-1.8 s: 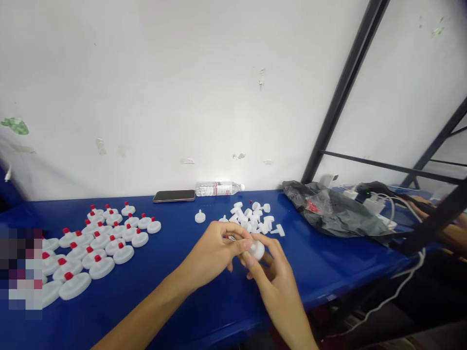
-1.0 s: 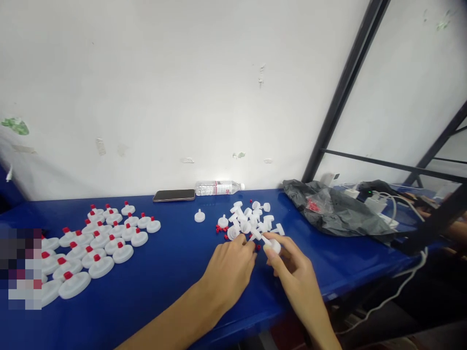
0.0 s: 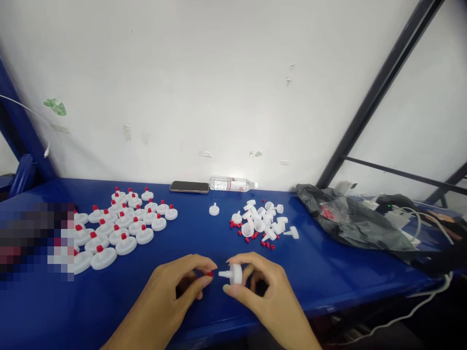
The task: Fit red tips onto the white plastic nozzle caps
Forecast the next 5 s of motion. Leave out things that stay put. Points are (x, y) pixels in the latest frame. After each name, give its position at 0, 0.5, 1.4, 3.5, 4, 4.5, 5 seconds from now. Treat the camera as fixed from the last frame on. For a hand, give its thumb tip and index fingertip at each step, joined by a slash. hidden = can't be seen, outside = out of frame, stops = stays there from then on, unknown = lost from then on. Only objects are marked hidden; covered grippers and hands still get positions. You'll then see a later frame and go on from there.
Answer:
white nozzle cap: (233, 274) (232, 281) (234, 290) hidden (51, 273) hidden hidden
small red tip: (209, 274) (213, 280) (220, 290) hidden (44, 264) hidden hidden
left hand: (209, 275)/(215, 276) (213, 281)/(228, 287) (202, 291)/(219, 298) unknown
right hand: (224, 288)/(226, 268) (221, 296)/(223, 274) (222, 308)/(222, 281) (228, 286)/(224, 305) (233, 280)/(225, 300) (279, 236)/(272, 243) (272, 234)/(272, 236)

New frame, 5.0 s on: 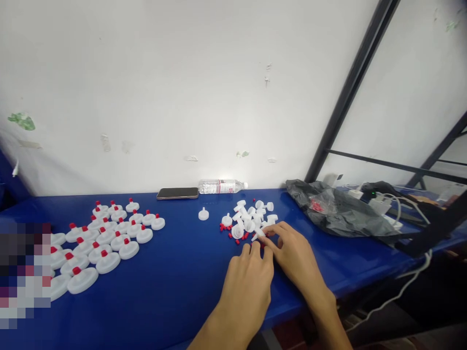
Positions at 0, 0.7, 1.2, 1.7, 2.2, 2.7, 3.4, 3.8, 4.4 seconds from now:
white nozzle cap: (260, 233) (279, 227) (278, 228) (276, 230) (266, 236) (265, 235) (264, 235) (263, 238) (263, 239)
left hand: (257, 268)/(267, 253) (253, 265)/(262, 253) (244, 263)/(256, 253) (244, 261)/(251, 264) (190, 279)/(192, 281) (192, 276)/(194, 280) stops
right hand: (261, 233)/(261, 235) (279, 232)/(281, 233) (279, 232)/(281, 235) (276, 233)/(278, 239) (270, 234)/(272, 227) (269, 234)/(270, 228) (268, 236)/(267, 229) (266, 238)/(265, 230) (266, 237)/(263, 230)

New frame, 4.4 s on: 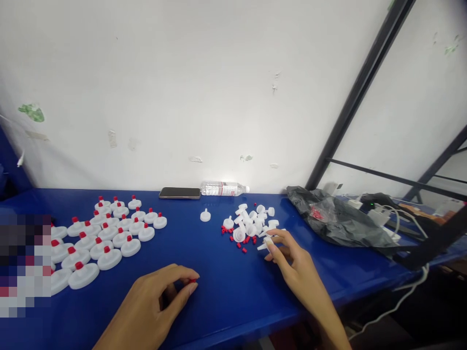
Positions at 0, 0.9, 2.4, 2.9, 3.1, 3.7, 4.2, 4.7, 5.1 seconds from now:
white nozzle cap: (267, 243) (224, 296) (107, 297) (92, 299) (84, 300) (53, 304) stops
small red tip: (193, 281) (207, 297) (98, 285) hidden hidden hidden hidden hidden hidden
white nozzle cap: hidden (283, 235) (283, 235) (283, 235) (283, 235) (283, 235) (287, 239) (245, 273) (213, 294)
left hand: (195, 279)/(198, 280) (206, 298)/(219, 295) (103, 283)/(97, 293) unknown
right hand: (269, 242)/(266, 234) (223, 314)/(221, 288) (229, 294)/(224, 295) (232, 291)/(225, 303) (242, 277)/(236, 285) (283, 239)/(280, 223) (285, 241)/(284, 233) (237, 281)/(242, 270) (201, 315)/(211, 297)

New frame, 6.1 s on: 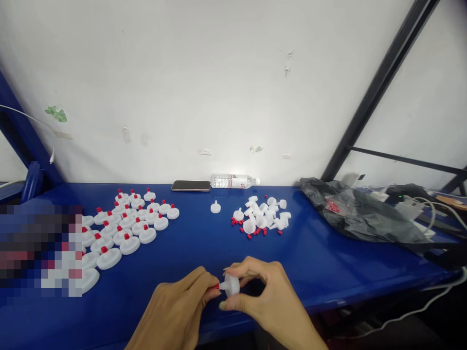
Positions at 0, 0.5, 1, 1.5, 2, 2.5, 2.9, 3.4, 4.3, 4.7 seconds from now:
white nozzle cap: (231, 285) (230, 284) (141, 264) (139, 254) stops
small red tip: (217, 287) (216, 282) (136, 254) (134, 245) stops
white nozzle cap: hidden hidden hidden hidden (280, 224) (282, 223) (281, 224) (282, 224) (213, 277) (220, 276)
left hand: (207, 285)/(216, 300) (215, 285)/(221, 295) (140, 251)/(127, 271) (130, 247)/(127, 257) (147, 245)/(144, 254) (226, 257)/(232, 261) (233, 251)/(249, 244) (229, 249)/(243, 245) (205, 265)/(205, 270) (211, 272)/(212, 274)
right hand: (219, 306)/(223, 279) (220, 297)/(222, 279) (236, 268)/(223, 272) (234, 270)/(222, 283) (231, 270)/(222, 283) (288, 223)/(286, 218) (282, 229)/(280, 226) (284, 228)/(284, 231) (215, 283)/(208, 268) (220, 284)/(217, 269)

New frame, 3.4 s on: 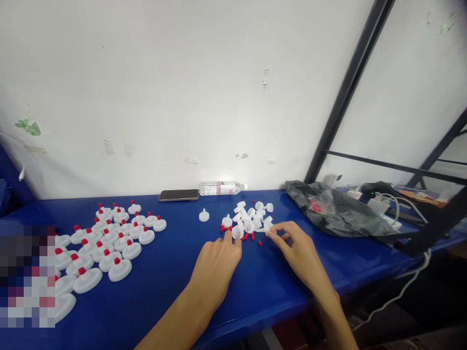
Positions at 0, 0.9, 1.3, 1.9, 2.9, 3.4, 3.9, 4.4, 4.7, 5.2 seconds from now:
white nozzle cap: (267, 227) (200, 288) (207, 286) (209, 291) (185, 292) (142, 291) (96, 290) stops
small red tip: hidden hidden (195, 285) (198, 291) (174, 283) (136, 281) (92, 280) stops
white nozzle cap: hidden (265, 233) (265, 233) (265, 233) (265, 233) (265, 233) (266, 231) (274, 234) (275, 235) (269, 232)
left hand: (218, 258)/(232, 252) (192, 276)/(193, 282) (198, 283)/(200, 285) (188, 289)/(196, 316) (174, 284)/(175, 296) unknown
right hand: (270, 232)/(270, 234) (202, 294)/(195, 279) (207, 294)/(204, 279) (204, 304)/(206, 286) (212, 285)/(207, 272) (211, 286)/(205, 284) (267, 234)/(263, 224) (274, 236)/(270, 228) (276, 237)/(272, 229) (269, 236)/(269, 228)

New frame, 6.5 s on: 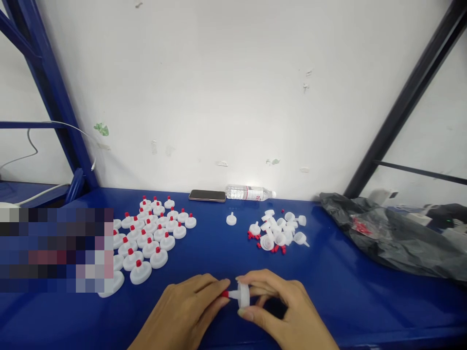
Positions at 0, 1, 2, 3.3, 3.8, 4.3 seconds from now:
white nozzle cap: (242, 295) (238, 298) (177, 250) stops
small red tip: (225, 294) (227, 292) (177, 242) stops
white nozzle cap: (267, 242) (267, 242) (267, 242) (288, 243) (291, 252) (290, 256)
left hand: (220, 296)/(232, 290) (231, 290)/(235, 299) (199, 275)/(209, 275) (295, 246)/(282, 242) (258, 240)/(260, 241) (271, 241)/(273, 244)
right hand: (239, 313)/(234, 286) (241, 310)/(233, 284) (270, 267)/(261, 269) (288, 260)/(287, 241) (290, 258)/(287, 251) (288, 260)/(284, 249)

